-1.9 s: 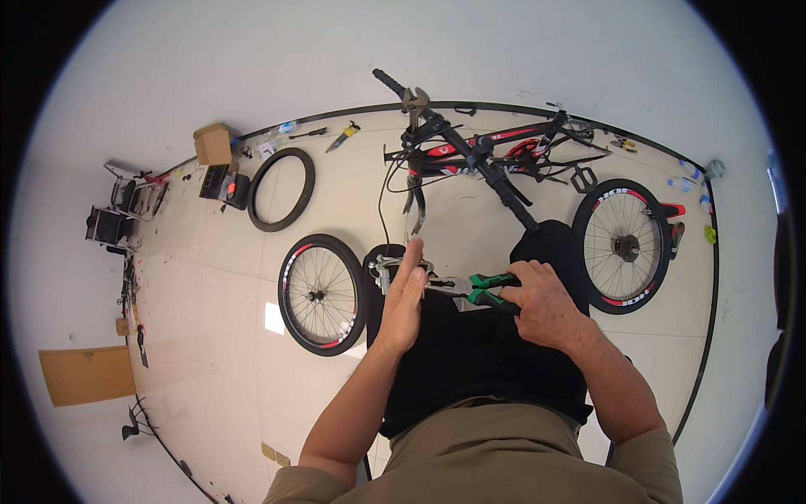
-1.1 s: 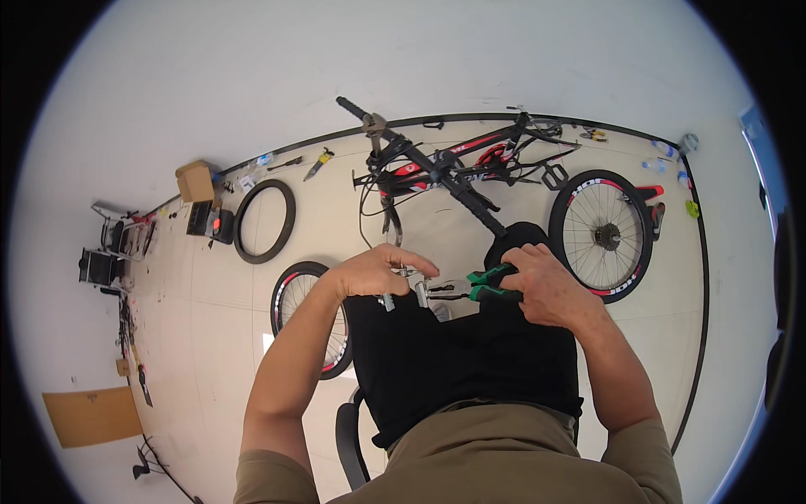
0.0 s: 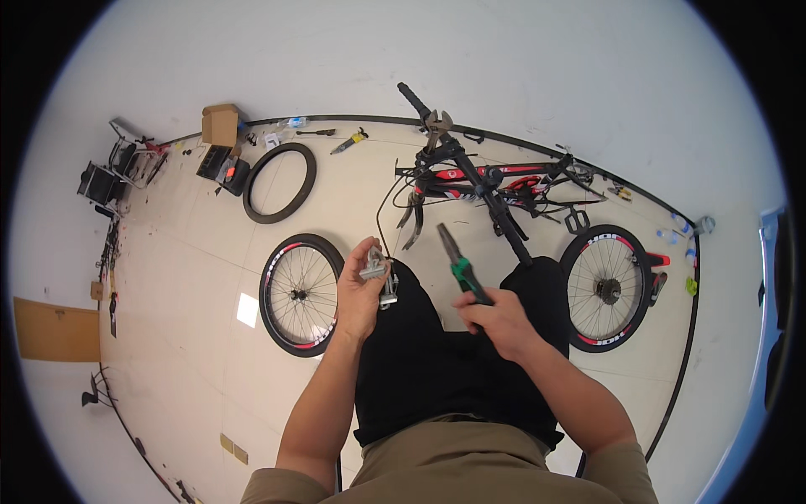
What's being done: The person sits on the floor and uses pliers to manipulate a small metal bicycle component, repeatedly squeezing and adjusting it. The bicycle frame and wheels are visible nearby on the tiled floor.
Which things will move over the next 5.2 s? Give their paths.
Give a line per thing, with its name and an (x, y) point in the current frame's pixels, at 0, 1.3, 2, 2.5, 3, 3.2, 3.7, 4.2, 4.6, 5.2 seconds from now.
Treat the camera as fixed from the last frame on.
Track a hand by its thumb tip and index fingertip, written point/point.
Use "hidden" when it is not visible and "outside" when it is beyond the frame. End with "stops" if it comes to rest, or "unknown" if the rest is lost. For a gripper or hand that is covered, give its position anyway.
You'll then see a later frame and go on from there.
green-handled pliers: (462, 268) (423, 243) (415, 266) (420, 262) stops
silver bicycle brake caliper: (382, 275) (400, 284) (389, 294) (391, 292) (388, 292) stops
left hand: (387, 267)/(375, 239) (384, 280)/(376, 265) (379, 277)/(383, 287) (379, 283)/(377, 269) (376, 280)/(376, 274) (376, 283)/(376, 277) (371, 292)/(377, 277) (362, 292)/(372, 276) stops
right hand: (464, 309)/(457, 307) (403, 273)/(403, 266) (401, 272)/(391, 276) (395, 277)/(392, 274) stops

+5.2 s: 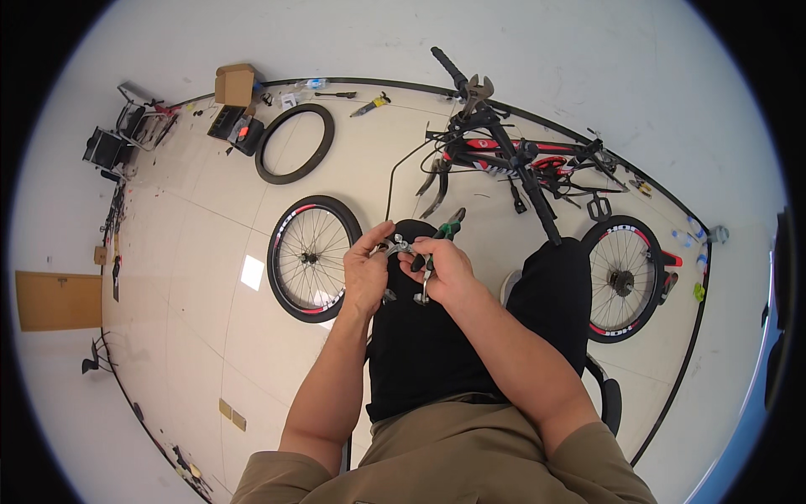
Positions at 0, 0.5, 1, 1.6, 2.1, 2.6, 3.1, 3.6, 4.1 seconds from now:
left hand: (385, 256)/(398, 241) (384, 254)/(394, 240) (380, 257)/(391, 235) (384, 251)/(393, 232) (385, 254)/(391, 222) (386, 254)/(397, 232) (391, 254)/(401, 228) (391, 253)/(401, 231) (402, 246)/(402, 240)

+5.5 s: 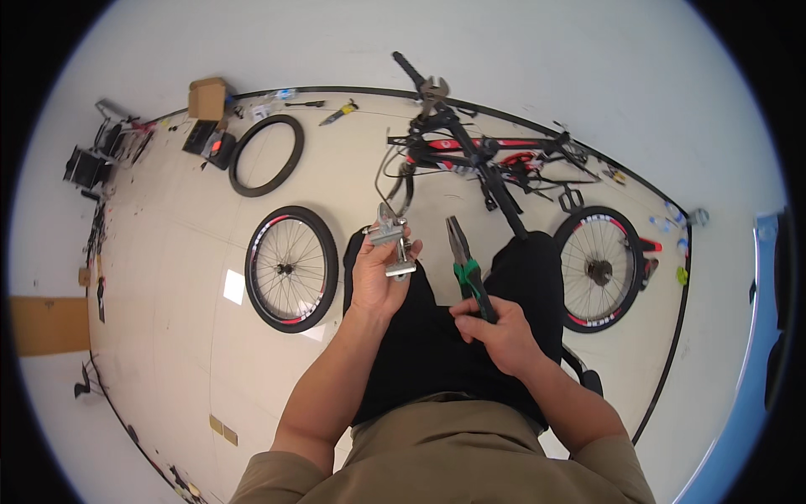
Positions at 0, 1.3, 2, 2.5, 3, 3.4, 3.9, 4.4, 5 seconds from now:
green-handled pliers: (467, 272) (471, 207) (426, 206) (427, 186) (435, 194) (469, 260) (482, 247) (488, 246) (472, 251)
silver bicycle brake caliper: (393, 243) (420, 225) (403, 235) (401, 221) (381, 216) (369, 215) (351, 216) (346, 226) (410, 250)
left hand: (390, 231)/(387, 220) (395, 243)/(366, 219) (372, 233)/(388, 234) (398, 251)/(402, 223) (391, 238)/(396, 225) (362, 231)/(372, 220) (337, 226)/(357, 221) (321, 231)/(329, 224) (434, 277)/(434, 259)
right hand: (459, 322)/(455, 316) (439, 244)/(435, 241) (417, 262)/(424, 253) (414, 243)/(417, 241) (427, 243)/(424, 235) (473, 302)/(471, 292) (480, 289)/(480, 286) (484, 284)/(483, 285) (468, 294)/(465, 285)

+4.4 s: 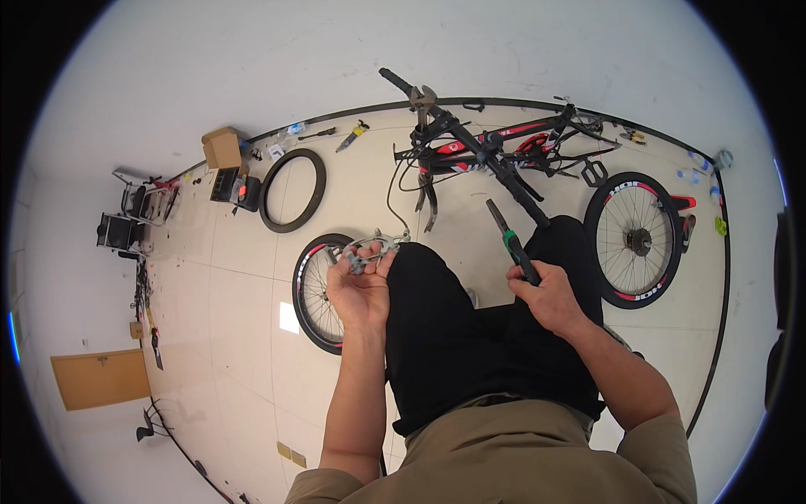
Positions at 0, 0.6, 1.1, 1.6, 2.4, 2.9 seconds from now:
green-handled pliers: (511, 242) (496, 250) (518, 214) (508, 215) (532, 208) (530, 216)
silver bicycle brake caliper: (369, 249) (436, 260) (453, 242) (460, 247) (480, 249) (476, 254)
left hand: (346, 258)/(353, 250) (464, 283)/(460, 266) (481, 285)/(481, 274) (481, 298)/(487, 287) (434, 254)/(454, 255) (432, 250)/(448, 252)
right hand: (513, 281)/(514, 282) (498, 294)/(495, 286) (496, 256)/(499, 243) (500, 250)/(495, 241) (525, 241)/(518, 236) (525, 256)/(514, 246)

